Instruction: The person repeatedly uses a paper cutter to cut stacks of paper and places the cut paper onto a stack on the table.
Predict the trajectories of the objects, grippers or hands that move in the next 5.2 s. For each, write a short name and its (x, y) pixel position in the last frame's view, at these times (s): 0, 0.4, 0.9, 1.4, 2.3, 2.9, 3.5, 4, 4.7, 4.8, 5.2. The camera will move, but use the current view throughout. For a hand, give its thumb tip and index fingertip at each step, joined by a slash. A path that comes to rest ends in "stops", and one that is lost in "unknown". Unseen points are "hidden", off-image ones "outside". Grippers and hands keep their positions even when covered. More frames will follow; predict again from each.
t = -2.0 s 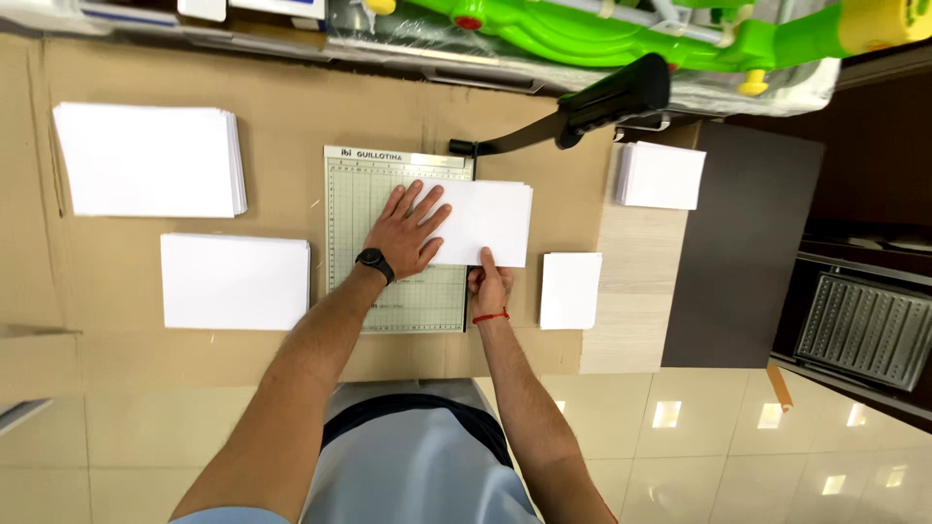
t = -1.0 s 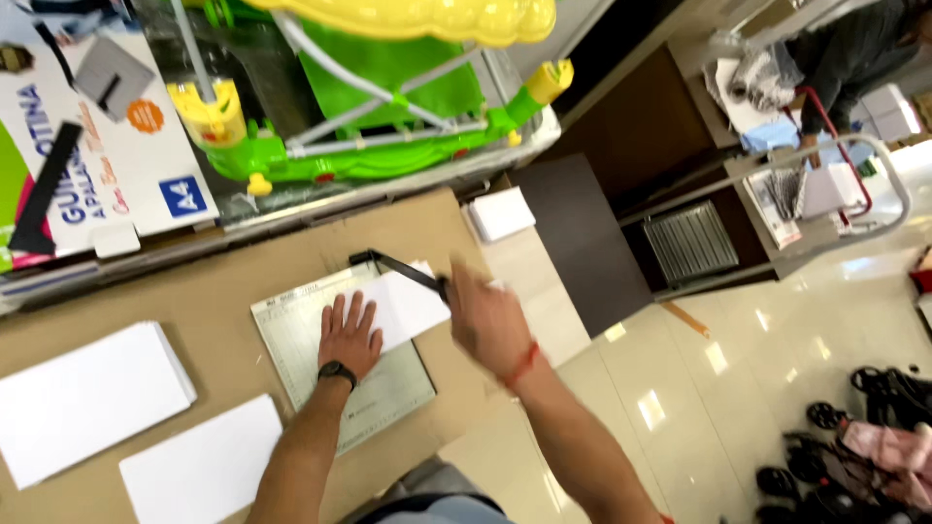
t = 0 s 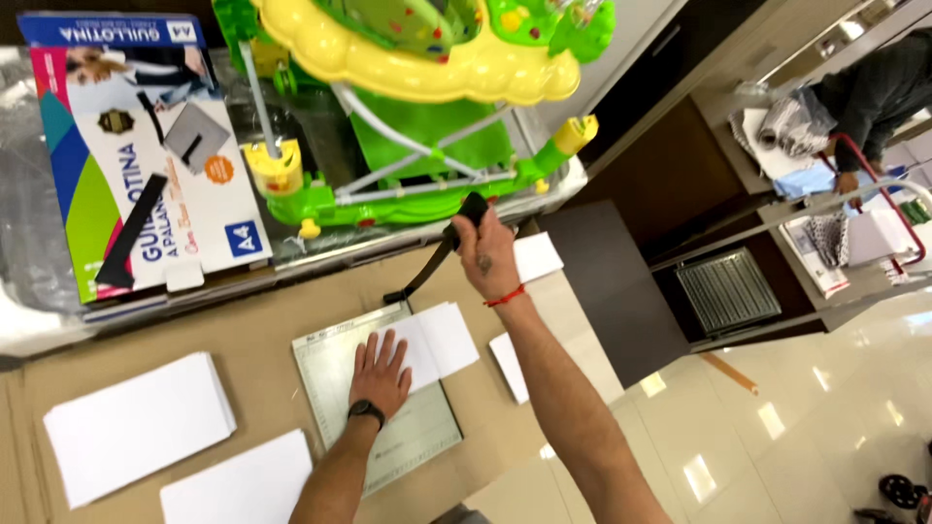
white paper sheets: (425, 345) (422, 349) (456, 331) (446, 341) stops
white paper sheets: (237, 488) (237, 488) (237, 488) (237, 488) (237, 488) (226, 500) (224, 503) (227, 499) (290, 431) (319, 435) (414, 436)
left hand: (413, 367)/(408, 335) (410, 365)/(400, 334) (420, 375)/(408, 340) (422, 396)/(408, 366) outside outside outside outside outside (315, 519)/(297, 494) (358, 457)/(366, 447)
right hand: (454, 214)/(465, 216) (444, 364)/(451, 356) (481, 348)/(480, 349) (468, 447)/(464, 440) outside/(253, 513) (278, 519)/(248, 503) outside/(235, 511) outside/(239, 504) (322, 435)/(319, 427) (344, 431)/(340, 416) (445, 431)/(450, 421)

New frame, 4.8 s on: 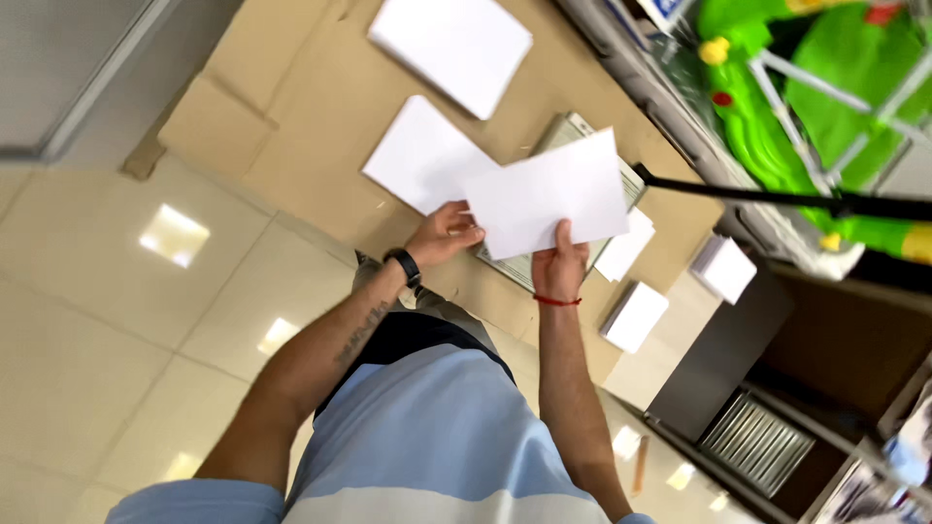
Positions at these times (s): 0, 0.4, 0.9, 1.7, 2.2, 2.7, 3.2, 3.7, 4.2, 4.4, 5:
white paper sheets: (546, 194) (572, 272) (566, 260) (569, 266) (602, 236) (607, 233) (600, 233) (602, 233) (600, 235) (599, 234) (625, 237)
left hand: (481, 237)/(472, 207) (536, 238)/(546, 238) (538, 237)/(553, 238) (556, 236)/(560, 209) (587, 224)/(603, 206) (591, 233)/(603, 206) (590, 233)/(603, 206) (591, 233)/(603, 206) (591, 235)/(605, 208) (594, 236)/(609, 209) (604, 237)/(619, 210)
right hand: (567, 213)/(572, 201) (583, 293)/(592, 292) (587, 281)/(596, 273) (600, 270)/(596, 277) (619, 237)/(617, 245) (630, 235)/(626, 242) (617, 235)/(614, 244) (622, 235)/(618, 243) (617, 237)/(613, 244) (618, 243)/(615, 248) (685, 275)/(681, 271)

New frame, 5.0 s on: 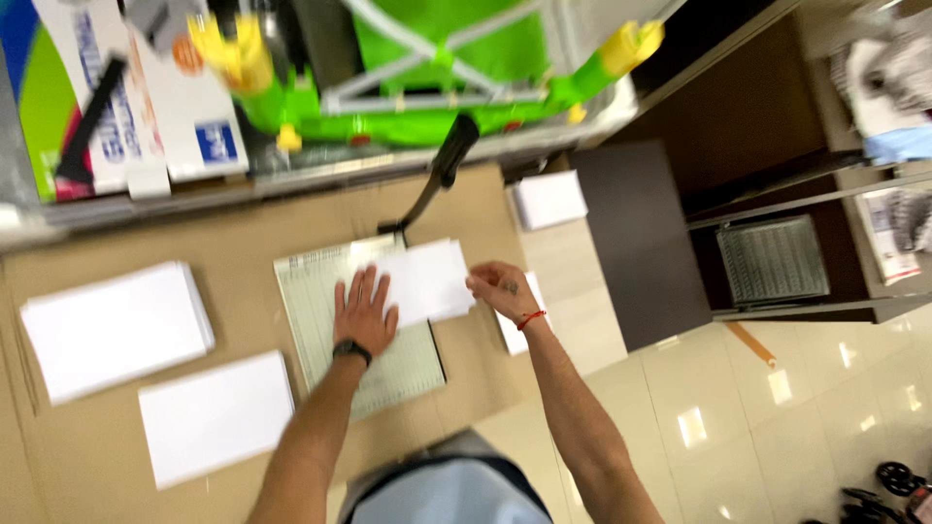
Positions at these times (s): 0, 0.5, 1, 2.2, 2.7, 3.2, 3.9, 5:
black paper cutter lever: (438, 178) (446, 272) (427, 330) (406, 180) stops
white paper sheets: (418, 284) (411, 283) (408, 287) (402, 293) (424, 285) (436, 285) (483, 419) (332, 376)
left hand: (398, 305)/(390, 273) (395, 304)/(389, 272) (388, 308)/(382, 276) (395, 314)/(385, 278) (416, 312)/(403, 278) (432, 292)/(423, 246) (474, 419)/(465, 378) (308, 385)/(307, 369)
right hand: (465, 280)/(470, 272) (453, 288)/(460, 292) (440, 429)/(460, 419) (443, 303)/(441, 303) (451, 302)/(450, 302) (491, 368)/(491, 370) (479, 425)/(478, 424) (352, 371)/(345, 365)

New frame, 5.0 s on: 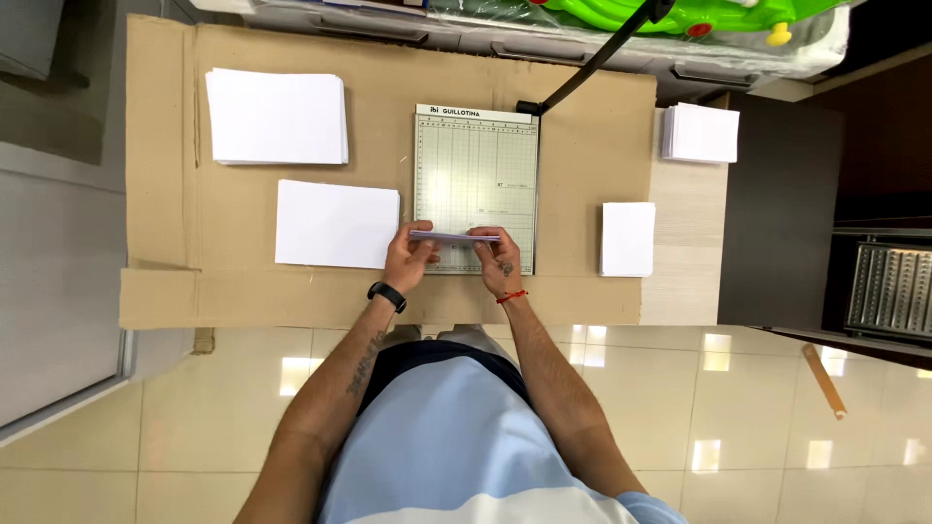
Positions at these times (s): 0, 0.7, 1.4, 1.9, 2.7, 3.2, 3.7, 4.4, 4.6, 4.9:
white paper sheets: (453, 239) (456, 234) (459, 244) (459, 245) (623, 246) hidden hidden hidden hidden hidden
small stack of cut white paper: (628, 239) (628, 239) (628, 239) (628, 239) (628, 239) (628, 265) (630, 342) (479, 215) (476, 207) (474, 204)
left hand: (428, 240)/(432, 225) (433, 221)/(436, 218) (438, 245)/(441, 221) (440, 249)/(447, 236) (597, 225)/(604, 205) (603, 263)/(608, 230) (597, 340)/(595, 310) (458, 229)/(447, 201) (450, 223)/(445, 194) (449, 224)/(446, 198)
right hand: (473, 240)/(470, 231) (494, 224)/(480, 224) (474, 247)/(476, 230) (483, 255)/(481, 246) (631, 273)/(617, 282) (618, 320)/(594, 341) (622, 346)/(624, 349) (487, 230)/(489, 203) (481, 223)/(490, 193) (498, 228)/(495, 195)

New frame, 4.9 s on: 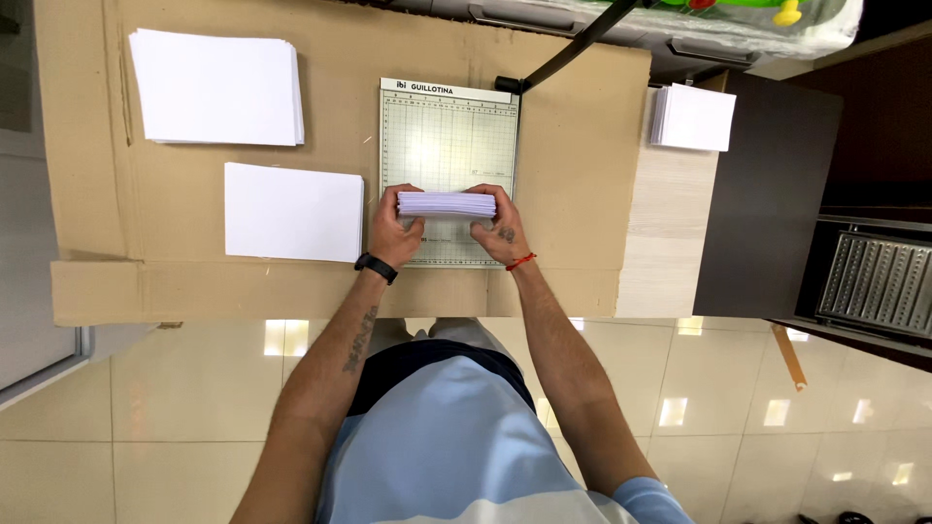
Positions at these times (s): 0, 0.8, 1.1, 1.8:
left hand: (420, 219)/(416, 191) (432, 215)/(440, 202) (433, 211)/(442, 200) (424, 213)/(427, 210)
right hand: (472, 225)/(470, 189) (461, 224)/(459, 193) (461, 230)/(453, 198) (449, 230)/(448, 194)

